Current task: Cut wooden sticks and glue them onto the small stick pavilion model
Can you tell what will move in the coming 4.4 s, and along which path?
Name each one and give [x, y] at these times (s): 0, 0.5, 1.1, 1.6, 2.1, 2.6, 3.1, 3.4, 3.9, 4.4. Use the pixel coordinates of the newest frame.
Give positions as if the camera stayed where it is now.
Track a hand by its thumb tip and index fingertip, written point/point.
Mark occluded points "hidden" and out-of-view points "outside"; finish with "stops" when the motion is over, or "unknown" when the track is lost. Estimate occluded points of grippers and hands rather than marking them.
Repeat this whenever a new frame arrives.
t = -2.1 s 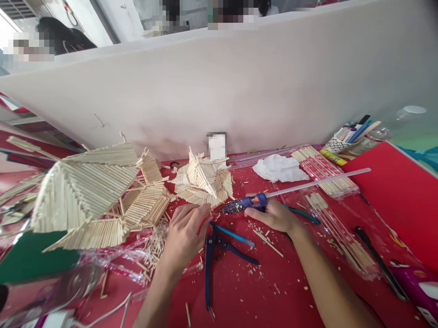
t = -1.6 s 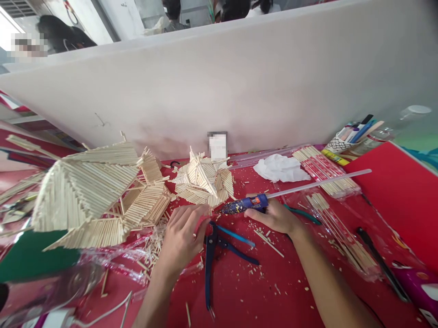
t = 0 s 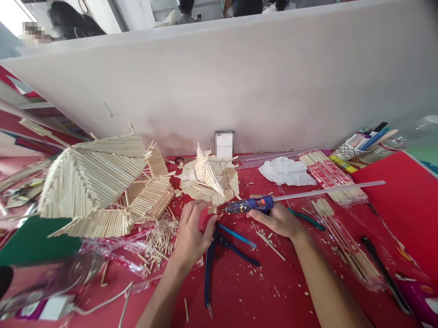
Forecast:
left hand: [211, 214]/[211, 206] [210, 214]/[211, 206] [212, 213]/[213, 206] [210, 213]/[212, 206] [211, 213]/[213, 207] [211, 214]/[214, 208] [210, 214]/[214, 210] [210, 214]/[214, 210] [211, 213]/[214, 209] [197, 216]/[202, 211]
right hand: [247, 212]/[248, 211] [247, 211]/[248, 212] [247, 211]/[246, 210] [246, 210]/[245, 208] [247, 210]/[245, 206] [247, 211]/[245, 204] [248, 210]/[247, 209] [247, 210]/[245, 207] [247, 211]/[246, 209] [256, 216]/[257, 220]

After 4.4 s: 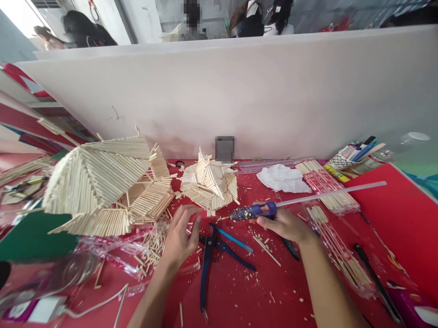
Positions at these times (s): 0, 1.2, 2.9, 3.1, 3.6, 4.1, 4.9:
blue hot glue gun: [259, 211] [256, 270] stops
left hand: [196, 217]/[201, 213] [192, 219]/[199, 218] [183, 202]/[188, 190] [178, 206]/[181, 196] [183, 211]/[180, 205] [180, 211]/[179, 204] [190, 214]/[190, 200]
right hand: [254, 219]/[254, 224] [241, 178]/[235, 162] [233, 214]/[220, 197] [235, 214]/[221, 198] [234, 214]/[220, 199] [233, 215]/[220, 199] [232, 223]/[217, 203]

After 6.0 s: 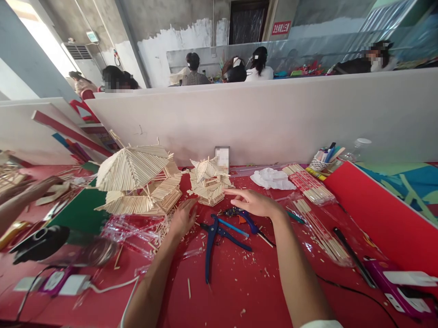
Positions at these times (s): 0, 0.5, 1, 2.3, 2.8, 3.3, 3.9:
left hand: [194, 209]/[199, 199] [192, 207]/[196, 199] [194, 208]/[200, 199] [193, 212]/[196, 214] [189, 219]/[196, 220] [195, 219]/[193, 223] [194, 214]/[195, 217]
right hand: [232, 201]/[222, 190] [233, 201]/[222, 188] [232, 201]/[222, 189] [232, 213]/[232, 216] [235, 213]/[240, 217] [280, 197]/[281, 201] [292, 221]/[295, 223]

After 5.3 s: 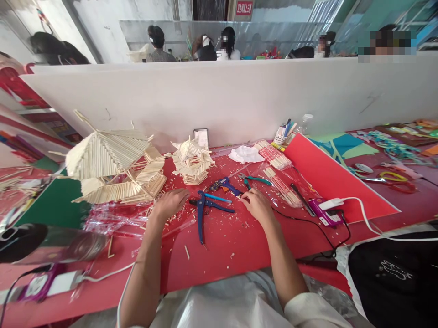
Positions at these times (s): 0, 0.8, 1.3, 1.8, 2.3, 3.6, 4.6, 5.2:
light blue pen: [218, 199] [218, 199] [218, 199] [218, 199] [218, 199] [212, 196] [211, 197] [207, 203]
thin wooden stick: [244, 200] [243, 198] [227, 196] [209, 193] [190, 190] [193, 180] [190, 179] [192, 185]
left hand: [187, 196]/[188, 199] [188, 196]/[188, 198] [205, 202]/[206, 202] unknown
right hand: [243, 199]/[242, 200] [250, 202]/[238, 198] [213, 197]/[207, 200] [232, 186]/[230, 186] [194, 227]/[199, 199] [223, 192]/[219, 195] [221, 193]/[213, 196] [211, 200]/[207, 203]

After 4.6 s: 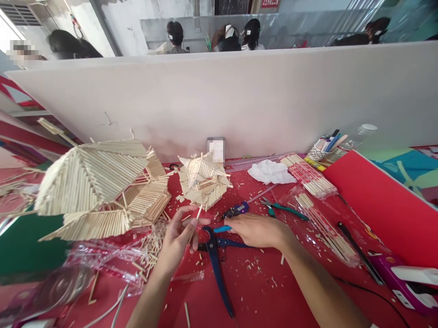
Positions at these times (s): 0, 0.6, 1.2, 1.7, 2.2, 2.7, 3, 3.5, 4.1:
light blue pen: [223, 230] [218, 239] [247, 230] [236, 195] [230, 197] [229, 198] [230, 197] [228, 198] [227, 199]
thin wooden stick: [198, 217] [199, 228] stops
left hand: [198, 218]/[196, 211] [202, 219]/[203, 213] [203, 220]/[203, 207] [203, 219]/[202, 205] stops
right hand: [238, 230]/[226, 231] [225, 240]/[218, 241] [240, 236]/[238, 239] [225, 199]/[230, 198] [217, 202]/[214, 200] [216, 203]/[214, 201] [217, 202]/[218, 201] [217, 203]/[216, 204] [216, 204]/[215, 206]

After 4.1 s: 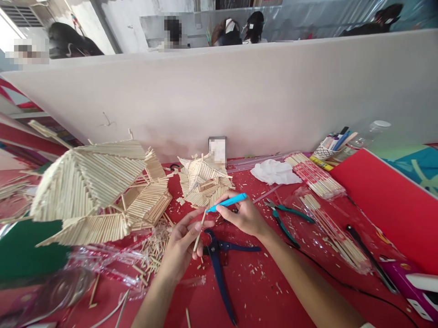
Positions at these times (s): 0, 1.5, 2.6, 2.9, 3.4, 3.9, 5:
light blue pen: [229, 201] [235, 199] [251, 227] [248, 226] [248, 229] [240, 228] [233, 233]
thin wooden stick: [200, 231] [201, 230] [209, 235] [208, 239] [212, 238] [215, 236] [202, 228]
left hand: [205, 222]/[203, 206] [203, 222]/[203, 208] [214, 241]/[208, 245] [215, 241]/[209, 243] [221, 244]/[216, 241] [221, 243]/[220, 240] [209, 231]/[206, 229]
right hand: [217, 207]/[217, 209] [223, 205]/[222, 206] [257, 231]/[245, 235] [255, 233]/[245, 237] [235, 244]/[237, 248] [224, 242]/[229, 245] [240, 236]/[229, 230]

